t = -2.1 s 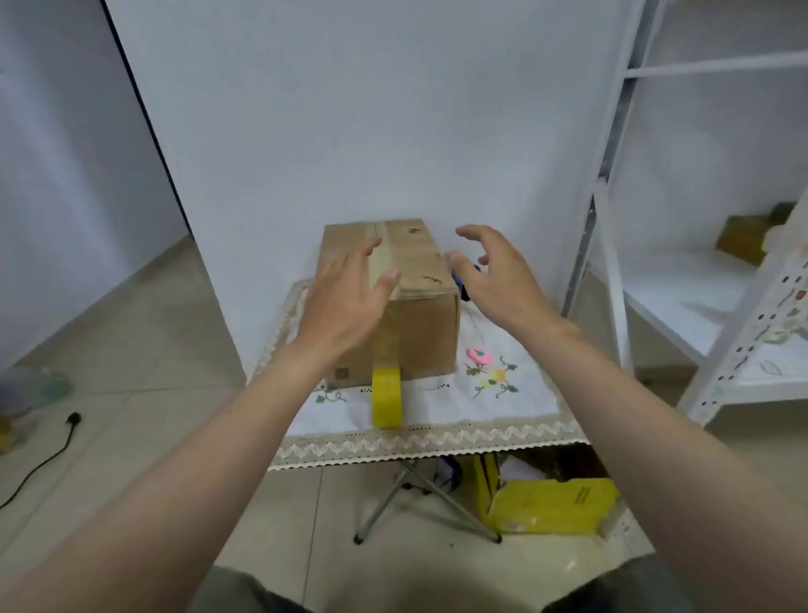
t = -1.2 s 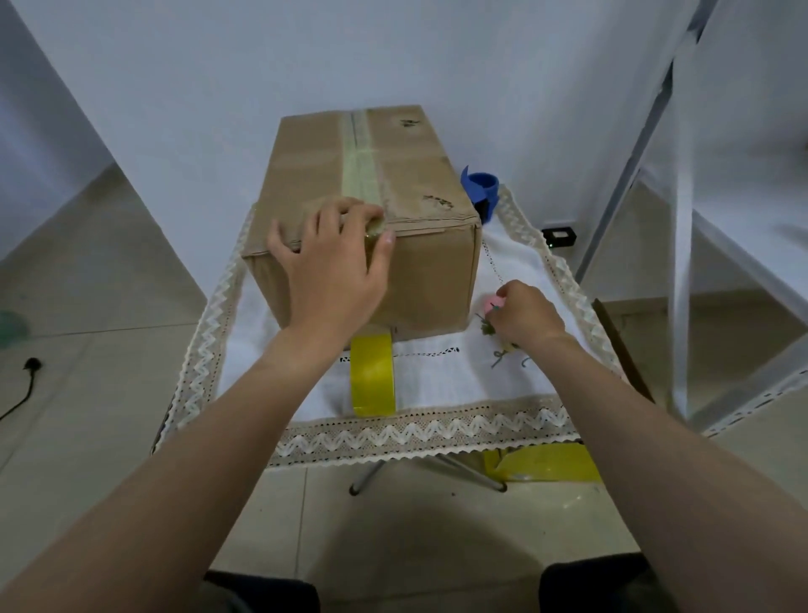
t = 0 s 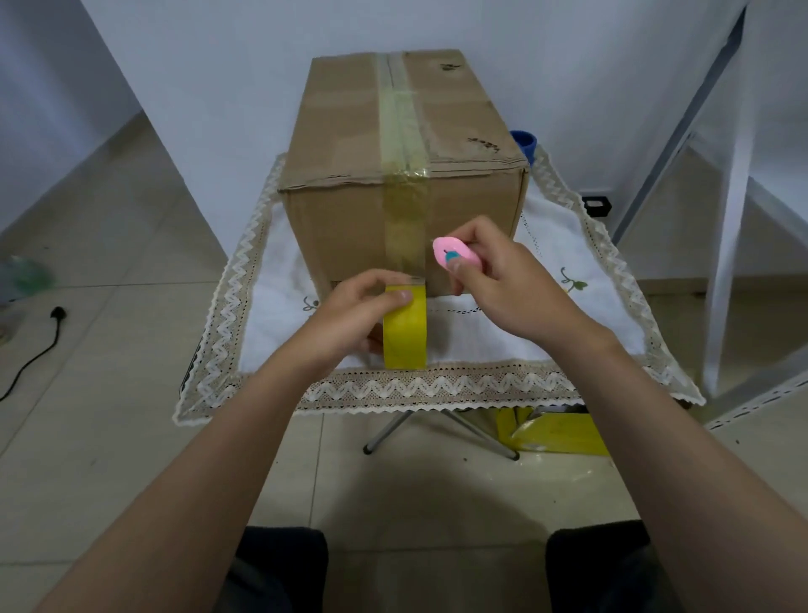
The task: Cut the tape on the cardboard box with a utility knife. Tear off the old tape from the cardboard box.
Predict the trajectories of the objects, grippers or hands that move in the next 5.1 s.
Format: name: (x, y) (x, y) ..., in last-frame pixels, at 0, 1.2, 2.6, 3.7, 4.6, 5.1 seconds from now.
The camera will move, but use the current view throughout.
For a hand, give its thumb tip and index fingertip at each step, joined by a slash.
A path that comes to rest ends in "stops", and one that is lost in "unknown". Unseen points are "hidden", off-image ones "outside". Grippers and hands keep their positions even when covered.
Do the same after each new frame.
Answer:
yellow tape roll: (404, 327) (407, 330) (410, 330) (410, 328) (416, 329) (455, 325)
small pink utility knife: (456, 254) (412, 277) (420, 277) (482, 273) hidden hidden
left hand: (408, 291)/(414, 283) (403, 298)/(397, 277) (410, 302)/(401, 279) (409, 302)/(394, 277) (419, 301)/(399, 277) (402, 278)/(401, 278)
right hand: (451, 261)/(449, 255) (398, 286)/(402, 279) (407, 284)/(407, 278) (467, 275)/(478, 281) (461, 275)/(468, 313) (451, 284)/(457, 303)

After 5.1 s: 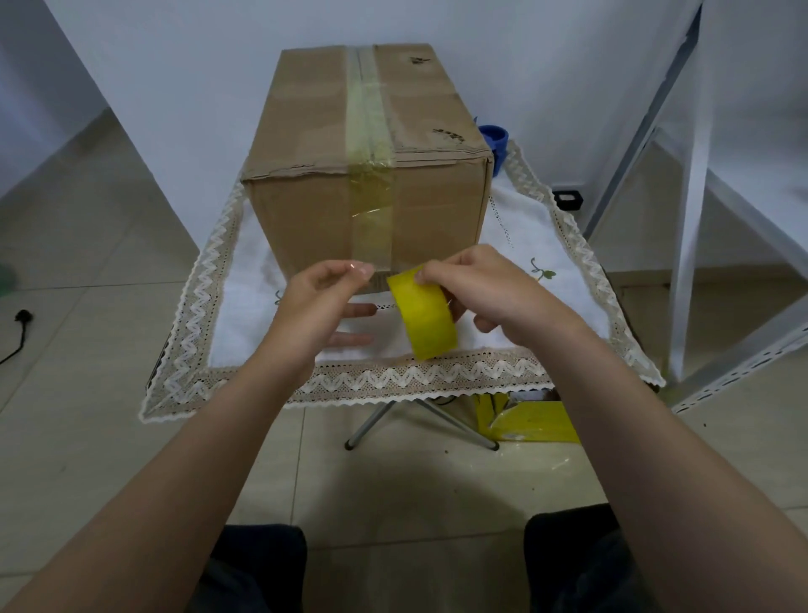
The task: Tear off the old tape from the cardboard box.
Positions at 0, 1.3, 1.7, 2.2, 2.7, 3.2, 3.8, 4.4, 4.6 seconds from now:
yellow tape roll: (423, 313) hidden (519, 246) stops
right hand: (418, 273)/(427, 293) (456, 203)/(462, 165) (376, 185)/(376, 144) (352, 161)/(372, 150) (347, 194)/(376, 154) (354, 231)/(379, 158) (362, 221)/(381, 157) (370, 213)/(375, 158) (379, 161)/(374, 143)

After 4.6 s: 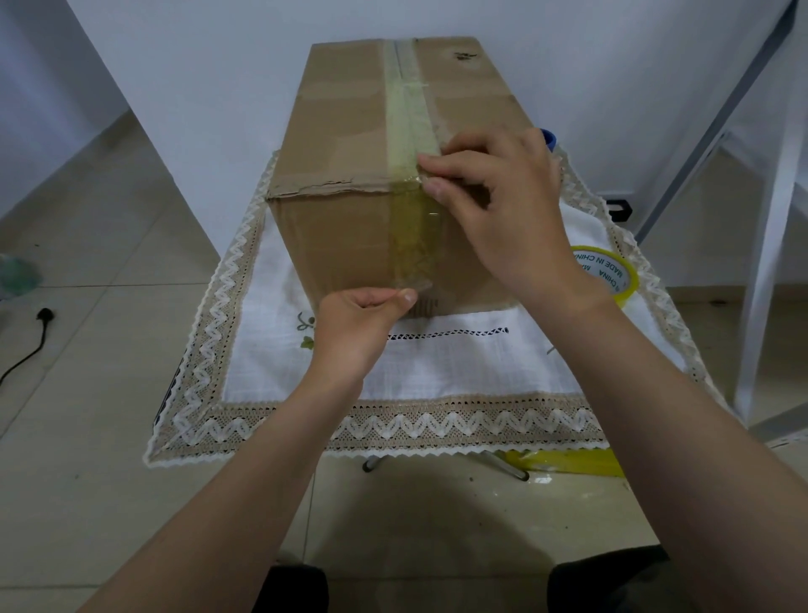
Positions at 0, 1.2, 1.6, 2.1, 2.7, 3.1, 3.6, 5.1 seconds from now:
left hand: (414, 287)/(408, 288) (408, 282)/(404, 284) (411, 282)/(407, 285) (411, 282)/(407, 284) (413, 281)/(407, 284) (409, 286)/(405, 289) (411, 285)/(405, 287) (415, 167)/(397, 161)
right hand: (427, 176)/(422, 154) (430, 227)/(440, 157) (425, 276)/(441, 161) (418, 264)/(441, 161) (398, 265)/(438, 166) (394, 273)/(440, 168) (391, 262)/(441, 166) (425, 167)/(437, 158)

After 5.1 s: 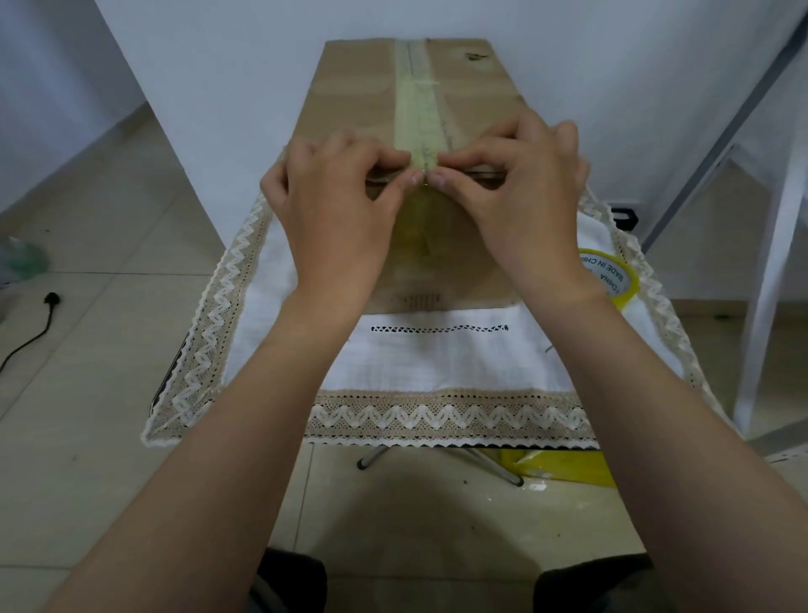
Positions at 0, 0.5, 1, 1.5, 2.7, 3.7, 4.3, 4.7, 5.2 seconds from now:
left hand: (420, 160)/(403, 154) (402, 172)/(407, 153) (397, 175)/(407, 159) (426, 163)/(406, 160) (416, 178)/(408, 153) (417, 271)/(387, 154) (419, 250)/(387, 155) (428, 224)/(386, 162) (433, 249)/(391, 162)
right hand: (430, 161)/(443, 153) (416, 166)/(445, 161) (412, 164)/(445, 167) (437, 163)/(449, 152) (426, 171)/(456, 158) (431, 231)/(470, 166) (432, 242)/(464, 174) (438, 253)/(465, 171) (412, 192)/(465, 165)

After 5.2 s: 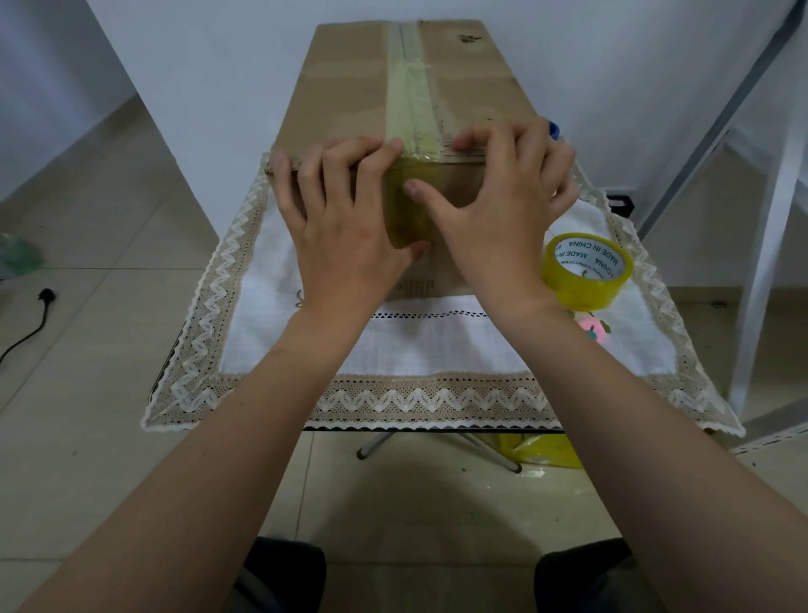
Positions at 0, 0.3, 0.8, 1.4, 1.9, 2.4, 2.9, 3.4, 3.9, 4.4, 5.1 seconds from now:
left hand: (427, 236)/(383, 148) (424, 211)/(384, 149) (395, 162)/(395, 149) (420, 216)/(390, 148) (405, 269)/(382, 145) (418, 249)/(385, 146) (415, 159)/(392, 151) (409, 268)/(382, 149) (418, 175)/(389, 150) (415, 247)/(382, 147) (433, 155)/(391, 155)
right hand: (404, 177)/(457, 149) (419, 186)/(455, 150) (438, 181)/(457, 150) (414, 202)/(461, 153) (417, 258)/(471, 154) (411, 262)/(471, 154) (422, 154)/(469, 149) (419, 261)/(467, 155) (422, 174)/(470, 148) (412, 239)/(468, 154) (416, 151)/(458, 150)

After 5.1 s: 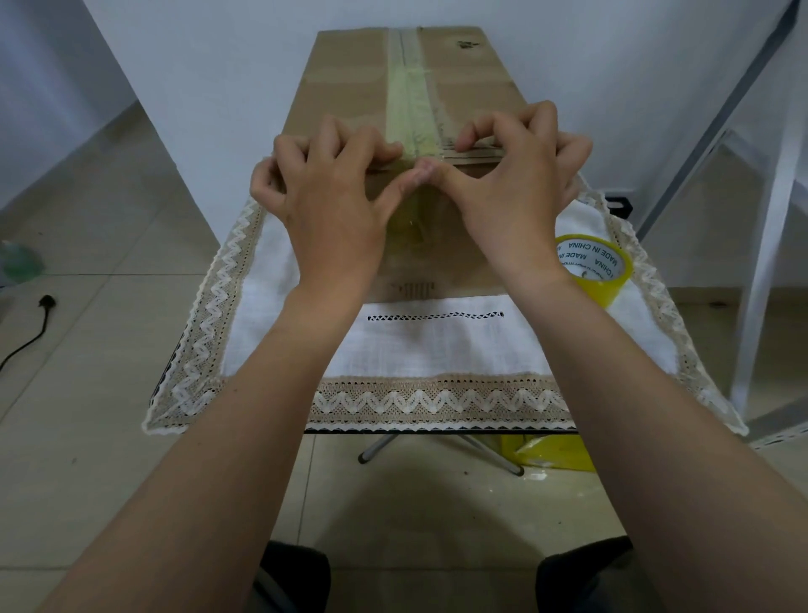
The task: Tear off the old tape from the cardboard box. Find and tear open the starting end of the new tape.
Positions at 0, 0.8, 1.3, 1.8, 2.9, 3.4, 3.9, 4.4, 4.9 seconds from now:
yellow tape roll: (592, 269) (592, 269) (592, 269) (579, 268) (478, 310) (466, 314) (472, 313) (474, 308) (480, 309)
left hand: (432, 158)/(391, 158) (412, 252)/(379, 146) (417, 256)/(382, 132) (483, 239)/(475, 181) (497, 333)/(468, 318) (481, 336)/(451, 324) (487, 328)/(463, 321) (493, 317)/(470, 313) (500, 315)/(478, 336)
right hand: (416, 154)/(457, 153) (426, 223)/(479, 156) (466, 258)/(477, 182) (567, 281)/(563, 251) (509, 298)/(500, 278) (498, 291)/(494, 289) (508, 289)/(506, 299) (498, 292)/(498, 281) (514, 285)/(515, 292)

